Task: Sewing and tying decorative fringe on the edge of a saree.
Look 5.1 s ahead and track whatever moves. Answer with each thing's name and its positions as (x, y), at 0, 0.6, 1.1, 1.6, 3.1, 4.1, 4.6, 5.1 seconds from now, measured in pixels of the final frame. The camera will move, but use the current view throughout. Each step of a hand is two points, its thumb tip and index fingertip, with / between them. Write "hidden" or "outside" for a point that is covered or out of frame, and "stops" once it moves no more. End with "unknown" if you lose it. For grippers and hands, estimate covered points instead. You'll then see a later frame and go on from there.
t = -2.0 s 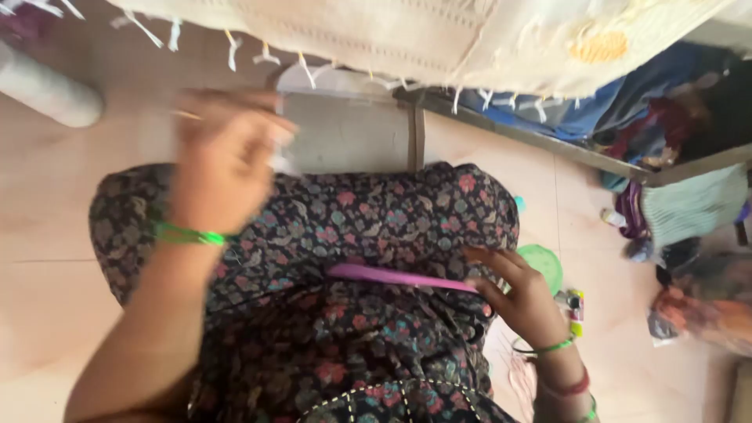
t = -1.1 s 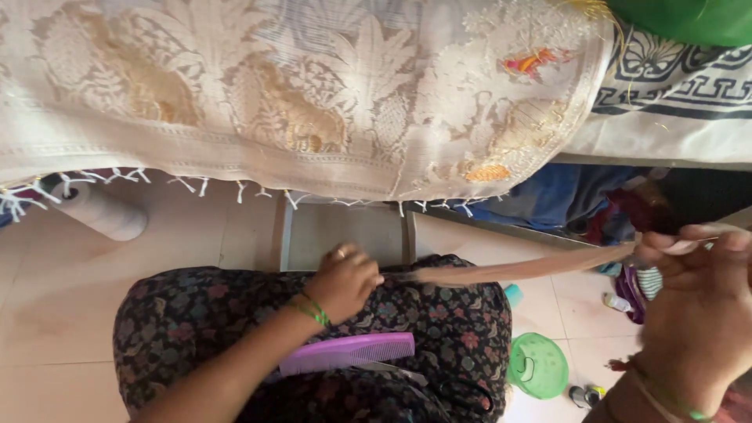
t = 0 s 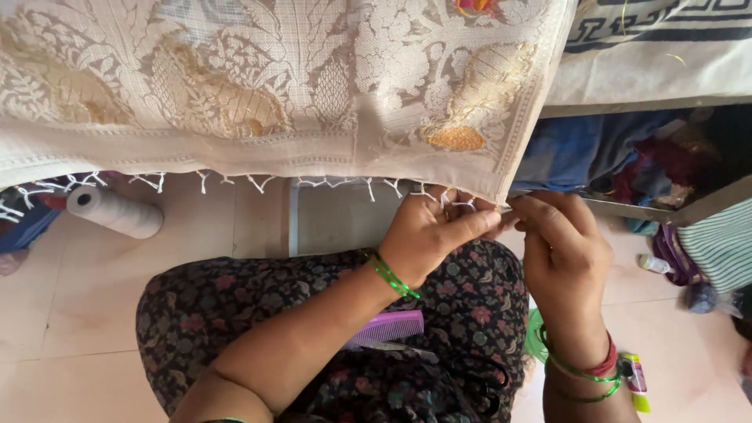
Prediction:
peach thread bundle with needle: hidden hidden hidden (509, 217) (524, 221) hidden hidden (465, 248)
cream embroidered saree: (288, 92) (284, 99) (287, 101) (282, 102) (262, 111) (298, 142) (293, 149) (288, 124)
left hand: (487, 219)/(491, 206) (488, 229)/(488, 225) (491, 233)/(490, 231) (491, 233)/(492, 228) (513, 218)/(517, 229) (485, 201)/(491, 220) (483, 196)/(498, 212) (502, 196)/(521, 221)
right hand: (538, 217)/(520, 200) (530, 209)/(512, 197) (531, 208)/(513, 201) (530, 215)/(511, 205) (548, 205)/(577, 213) unknown

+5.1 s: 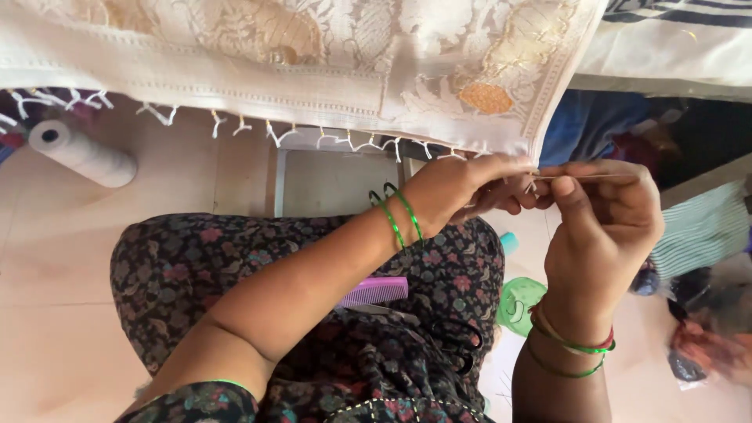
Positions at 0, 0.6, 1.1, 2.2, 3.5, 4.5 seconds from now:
peach thread bundle with needle: (476, 211) (474, 227) (472, 239) (536, 198) (466, 244) (516, 193)
left hand: (518, 160)/(531, 188) (538, 173)/(538, 187) (527, 149)/(535, 172) (531, 209)/(539, 205) (520, 184)/(522, 203) (505, 209)/(502, 213)
right hand: (562, 176)/(576, 180) (594, 159)/(613, 165) (556, 157)/(581, 154) (577, 207)/(577, 219) (576, 192)/(596, 202) (539, 200)/(556, 210)

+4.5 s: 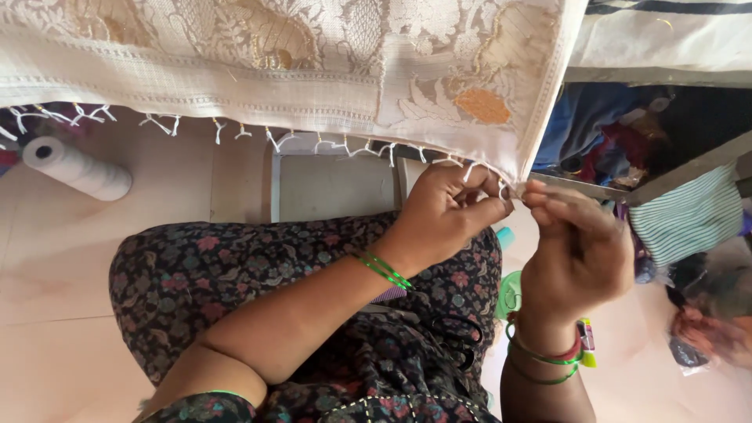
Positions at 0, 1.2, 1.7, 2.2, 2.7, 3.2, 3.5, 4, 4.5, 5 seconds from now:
peach thread bundle with needle: (518, 192) (478, 184) (509, 184) (483, 181) (518, 182) (458, 234) (470, 229) (543, 199) (535, 200) (528, 201)
cream embroidered saree: (294, 68) outside outside outside outside (256, 74) (281, 72) (315, 76) stops
right hand: (542, 198)/(559, 208) (534, 167)/(545, 159) (550, 167)/(564, 159) (524, 167)/(538, 162) (582, 167)/(606, 172) (563, 198)/(576, 200) (560, 197)/(575, 197) (580, 198)/(597, 205) (580, 231)/(583, 251) (607, 205)/(619, 212)

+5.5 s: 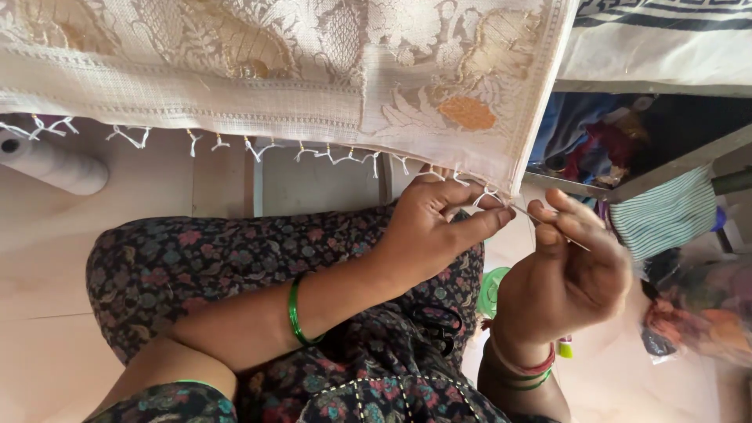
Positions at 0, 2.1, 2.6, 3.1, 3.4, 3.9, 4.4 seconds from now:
peach thread bundle with needle: (517, 209) (557, 328) (568, 323) (497, 281) (422, 236) (445, 188) (443, 207)
cream embroidered saree: (288, 73) (272, 80) (276, 79) (278, 73) (273, 59) (258, 55) (345, 108)
left hand: (505, 220)/(507, 213) (500, 187)/(515, 194) (483, 183)/(496, 199) (455, 199)/(468, 183) (457, 187)/(465, 195) (442, 179)/(446, 188) (468, 165)/(472, 174)

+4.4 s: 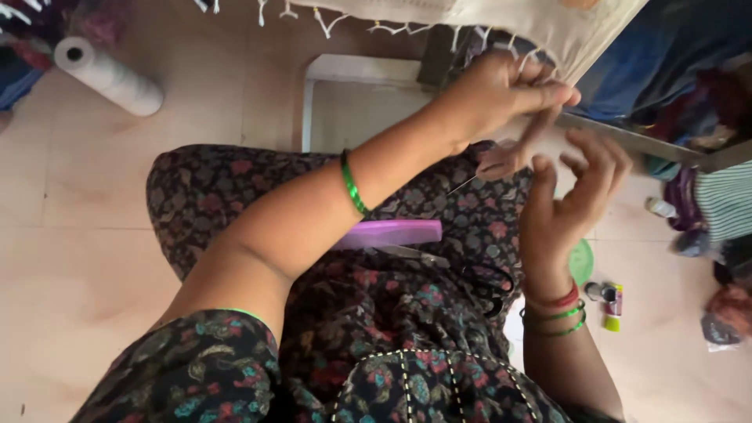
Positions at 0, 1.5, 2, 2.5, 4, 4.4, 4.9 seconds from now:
pink plastic comb: (385, 233) (617, 153) (651, 132) (460, 205) stops
peach thread bundle with needle: (523, 143) (533, 119) (492, 142) (538, 116) (506, 143) (534, 130) (505, 156)
cream embroidered saree: (423, 16) outside outside outside outside outside outside
left hand: (567, 93)/(565, 106) (563, 94)/(562, 113) (557, 95)/(552, 112) (542, 115)/(545, 123) (535, 108)/(546, 121) (529, 129)/(539, 130) (548, 101)/(552, 117)
right hand: (535, 153)/(541, 147) (605, 163)/(589, 157) (645, 147)/(621, 138) (512, 205)/(527, 191) (468, 186)/(472, 188) (571, 90)/(549, 94) (538, 124)/(529, 119)

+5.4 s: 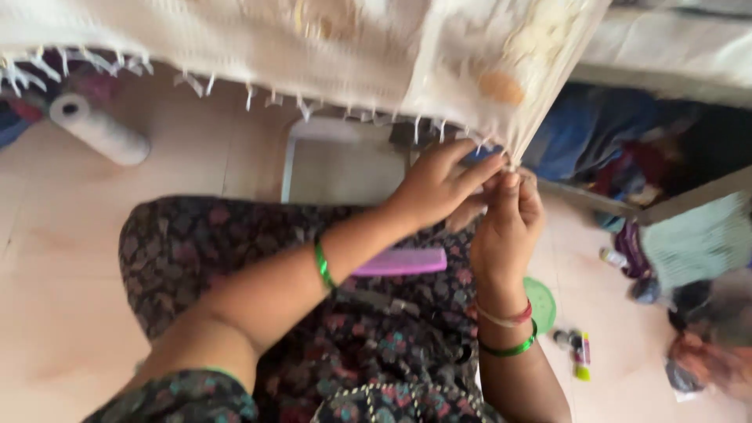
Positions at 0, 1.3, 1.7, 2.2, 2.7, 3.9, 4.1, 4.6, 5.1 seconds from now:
pink plastic comb: (397, 262) (676, 280) (636, 243) (454, 273) (333, 315) stops
peach thread bundle with needle: (470, 209) (456, 199) (464, 211) (465, 183) (444, 222) (457, 203) (473, 213) (483, 197) (489, 187)
cream embroidered saree: (323, 53) (336, 61) (329, 46) (310, 41) (300, 15) outside outside outside outside
left hand: (501, 165)/(497, 158) (496, 162)/(512, 163) (497, 166)/(504, 176) (481, 158)/(488, 168) (478, 187)/(474, 169) (499, 166)/(510, 168) (507, 169)/(513, 175) (500, 162)/(499, 159) (504, 157)/(503, 163)
right hand: (510, 172)/(491, 174) (653, 291)/(700, 251) (583, 200)/(608, 212) (462, 269)/(457, 257) (503, 150)/(489, 156) (504, 173)/(482, 174) (505, 187)/(487, 196) (681, 83)/(687, 92) (556, 167)/(555, 167)

